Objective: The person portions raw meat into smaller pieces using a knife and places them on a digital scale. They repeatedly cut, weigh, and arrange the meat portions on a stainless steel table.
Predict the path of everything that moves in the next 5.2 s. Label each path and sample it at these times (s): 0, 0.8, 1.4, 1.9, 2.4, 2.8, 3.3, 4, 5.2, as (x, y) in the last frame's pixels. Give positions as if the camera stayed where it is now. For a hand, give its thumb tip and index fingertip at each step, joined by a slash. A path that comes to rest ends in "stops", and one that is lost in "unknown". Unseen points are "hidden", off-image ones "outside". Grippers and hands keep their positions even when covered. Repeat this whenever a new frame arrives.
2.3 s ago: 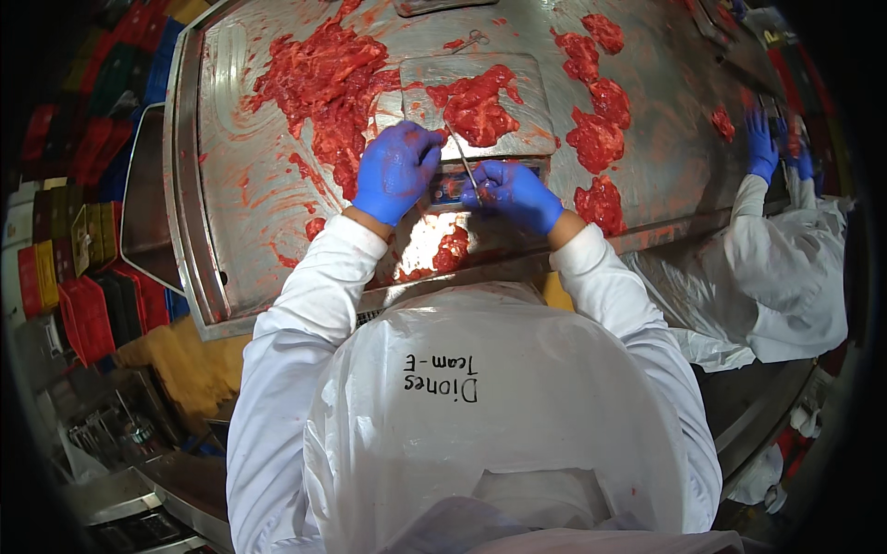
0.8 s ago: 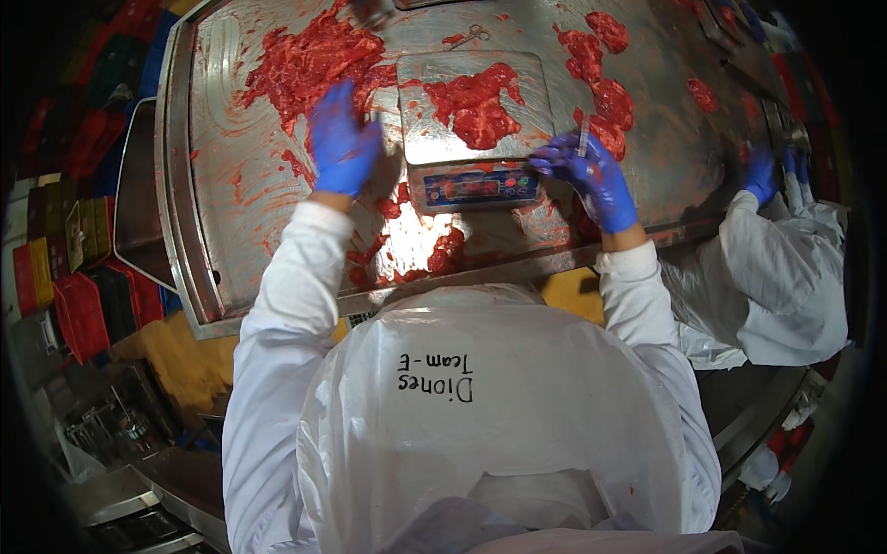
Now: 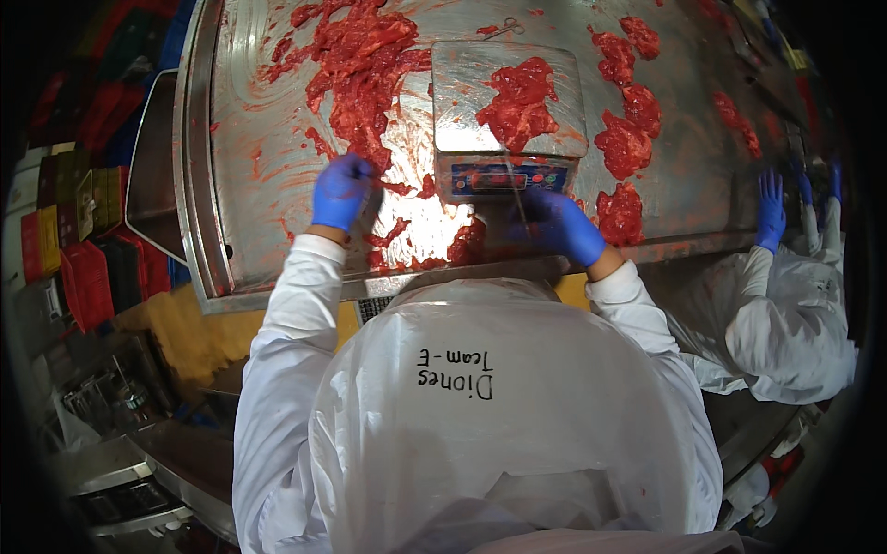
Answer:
metal scissors: (520, 204) (570, 204) (610, 59) (584, 141) (716, 171) (563, 205) (566, 208) (528, 150) (500, 146)
raw red meat portion: (520, 104) (520, 104) (520, 104) (586, 140) (688, 193) (690, 199) (690, 199) (690, 199) hidden
raw red meat portion: (360, 127) (360, 127) (360, 127) (360, 127) (362, 134) (389, 182) (539, 112) (520, 99) (509, 109)
left hand: (364, 176)/(367, 172) (355, 171)/(352, 160) (467, 140)/(427, 71) (570, 191)/(576, 121) (372, 104)/(356, 90) (398, 238)/(400, 224) (521, 120)/(520, 81) (438, 129)/(431, 118) (458, 149)/(453, 139)
right hand: (519, 231)/(508, 210) (558, 225)/(555, 211) (565, 70)/(573, 62) (558, 153)/(585, 123) (685, 171)/(698, 172) (545, 234)/(563, 211) (553, 230)/(563, 214) (529, 190)/(530, 190) (501, 164)/(498, 174)

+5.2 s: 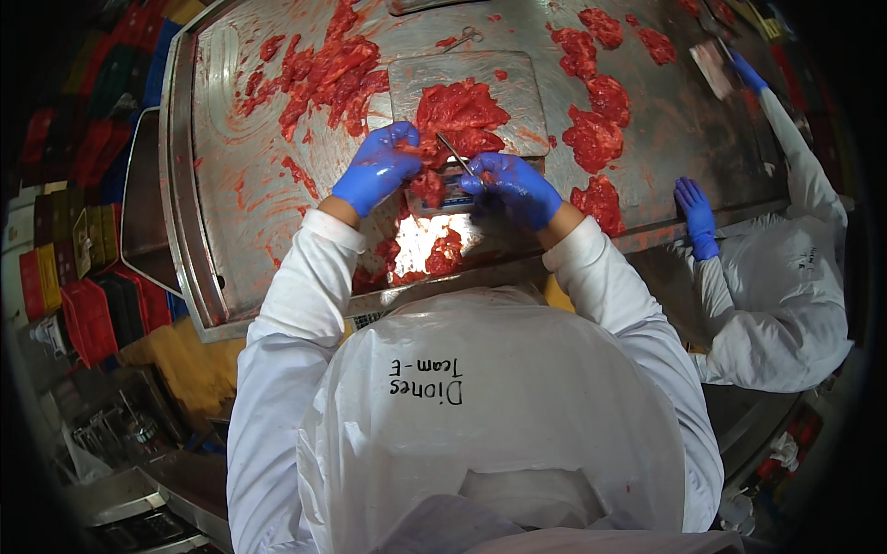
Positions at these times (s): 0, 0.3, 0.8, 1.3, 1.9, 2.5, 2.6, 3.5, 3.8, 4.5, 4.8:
metal scissors: (459, 157) (458, 141) (427, 158) (511, 180) (557, 186) (493, 157) (470, 160) (552, 178) (497, 108) (579, 124) (566, 157)
raw red meat portion: (459, 119) (466, 114) (466, 114) (466, 114) (466, 114) (466, 114) (466, 114) (466, 114) (466, 100) (562, 147) (650, 164)
small raw meat scrap: (428, 184) (452, 181) (426, 189) (312, 182) (312, 182) (312, 182) (312, 182) (312, 182) (312, 182) (312, 182) hidden
left hand: (420, 164)/(414, 155) (445, 194)/(442, 183) (443, 193)/(445, 187) (376, 240)/(381, 228) (405, 135)/(409, 117) (412, 128)/(413, 117) (435, 138)/(437, 129) (369, 196)/(365, 198) (465, 157)/(461, 144) (559, 201)/(568, 139) (369, 102)/(356, 75)
right hand: (462, 174)/(461, 184) (458, 147)/(457, 162) (446, 169)/(444, 184) (523, 203)/(502, 206) (567, 212)/(545, 211) (501, 184)/(486, 185) (482, 187)/(468, 190) (539, 203)/(531, 195) (491, 134)/(493, 121) (560, 132)/(564, 119) (678, 154)/(656, 141)

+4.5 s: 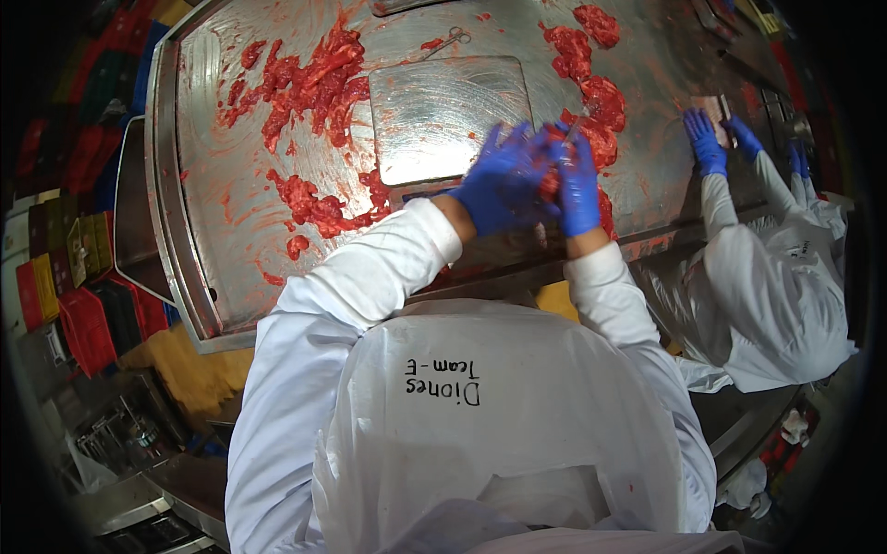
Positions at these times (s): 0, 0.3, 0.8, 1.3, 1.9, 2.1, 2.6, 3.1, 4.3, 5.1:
metal scissors: (571, 132) (557, 166) (535, 218) (535, 219) (531, 214) (532, 215) (532, 215) (533, 218) (539, 218) (415, 142)
raw red meat portion: (552, 163) (646, 173) (646, 168) (646, 168) hidden hidden hidden hidden hidden hidden
raw red meat portion: hidden hidden (390, 264) (413, 277) (456, 126) (456, 126) (456, 126) (456, 126) (456, 126) (436, 143)
left hand: (549, 214)/(559, 150) (350, 112)/(336, 84) (353, 239)/(345, 221) (409, 291)/(428, 264) (446, 266)/(437, 248) (405, 292)/(408, 285) (372, 309)/(378, 302) (395, 215)/(396, 208) (392, 148)/(396, 137) (457, 171)/(425, 100)
right hand: (550, 141)/(555, 125) (676, 160)/(652, 146) (515, 239)/(537, 198) (513, 238)/(535, 211) (514, 236)/(533, 214) (514, 238)/(532, 218) (512, 238)/(531, 219) (518, 237)/(535, 219) (521, 236)/(536, 220) (420, 170)/(425, 108)

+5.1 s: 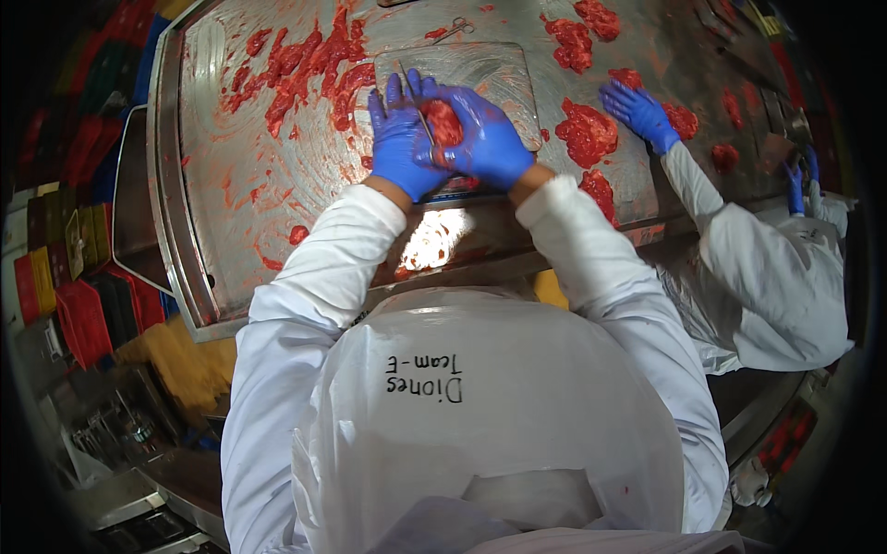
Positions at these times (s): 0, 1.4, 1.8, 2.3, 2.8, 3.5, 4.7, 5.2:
metal scissors: (423, 122) hidden hidden (522, 224) (524, 220) (496, 149) (480, 142) (443, 155)
raw red meat portion: (443, 125) (658, 174) stops
raw red meat portion: (298, 86) (289, 99) (366, 53) (371, 190) (442, 102) (460, 103) stops
left hand: (462, 155)/(433, 84) (307, 113)/(261, 112) (376, 78)/(378, 70) (368, 224)/(370, 218) (389, 119)/(392, 91) (410, 137)/(406, 131) (421, 159)/(416, 147) (410, 154)/(410, 148)
right hand: (427, 150)/(434, 90) (509, 253)/(526, 235) (508, 255)/(528, 245) (514, 251)/(527, 230) (519, 245)/(529, 222) (489, 184)/(493, 185) (491, 177)/(490, 183) (439, 167)/(438, 177)

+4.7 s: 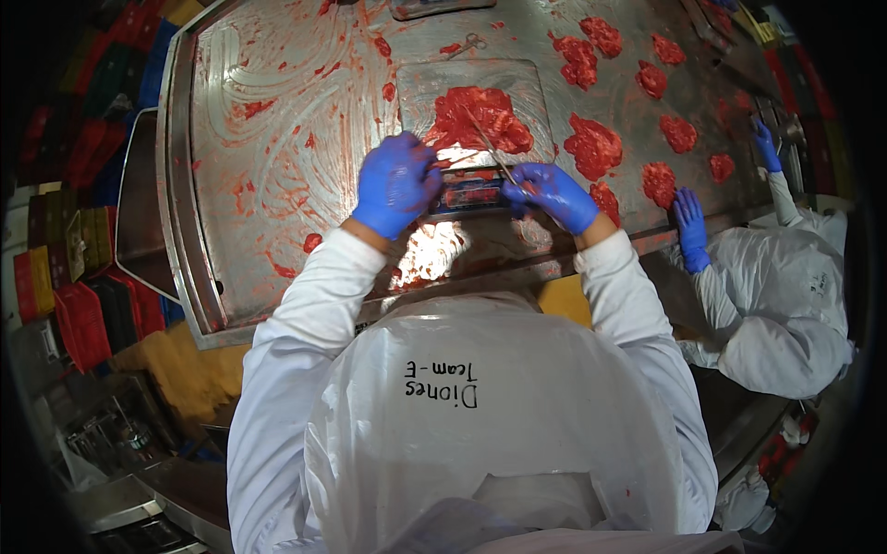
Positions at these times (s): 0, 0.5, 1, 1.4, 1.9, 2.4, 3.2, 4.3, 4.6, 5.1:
metal scissors: (495, 155) (460, 166) (436, 127) (488, 149) (546, 178) (606, 152) hidden (552, 217) (558, 222) (556, 234)
raw red meat portion: (478, 122) (477, 121) (478, 118) (478, 118) (478, 118) (478, 118) (642, 121) (633, 113) stops
raw red meat portion: hidden hidden hidden hidden hidden hidden hidden (319, 241) (272, 162) (331, 186)
small raw meat scrap: hidden hidden (424, 167) (362, 225) (331, 212) (331, 212) (331, 212) hidden hidden hidden
left hand: (438, 170)/(433, 159) (427, 166)/(428, 160) (426, 163)/(420, 159) (341, 218)/(339, 213) (386, 235)/(390, 233) (451, 151)/(426, 79) (458, 163)/(447, 115) (337, 261)/(304, 218) (289, 154)/(246, 154) (401, 53)/(401, 45)
right hand: (506, 188)/(504, 194) (457, 178)/(455, 188) (435, 144)/(436, 159) (474, 272)/(474, 267) (547, 209)/(538, 198) (596, 155)/(577, 150) (688, 119)/(669, 122) (535, 234)/(567, 190) (536, 239)/(567, 195) (542, 255)/(565, 202)

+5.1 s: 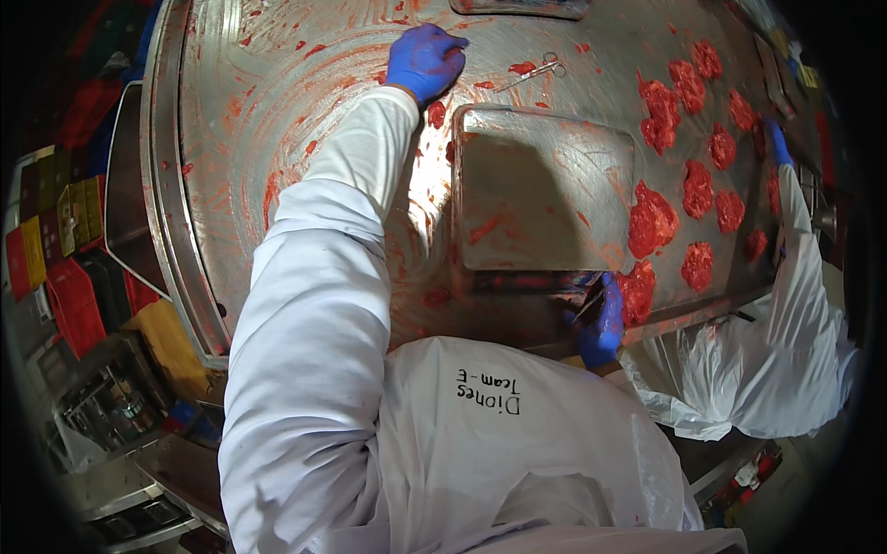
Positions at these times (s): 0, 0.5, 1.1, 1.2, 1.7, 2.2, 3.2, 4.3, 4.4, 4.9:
metal scissors: (588, 301) (582, 290) (588, 280) (592, 274) (590, 276) (583, 280) stops
raw red meat portion: (351, 215) (437, 267) (451, 329) (418, 345) (552, 198) stops
small raw meat scrap: hidden hidden hidden hidden hidden (391, 42) (391, 42) (390, 166) (373, 178) (373, 178)
left hand: (453, 53)/(452, 41) (442, 266)/(441, 261) (449, 350)/(446, 337) (450, 355)/(451, 347) (373, 181)/(364, 152) (311, 297)/(281, 262) (346, 155)/(284, 141) (402, 178)/(393, 149) (486, 199)/(486, 166) (372, 257)/(377, 255)
right hand: (568, 314)/(606, 273) (563, 300)/(603, 264) stops

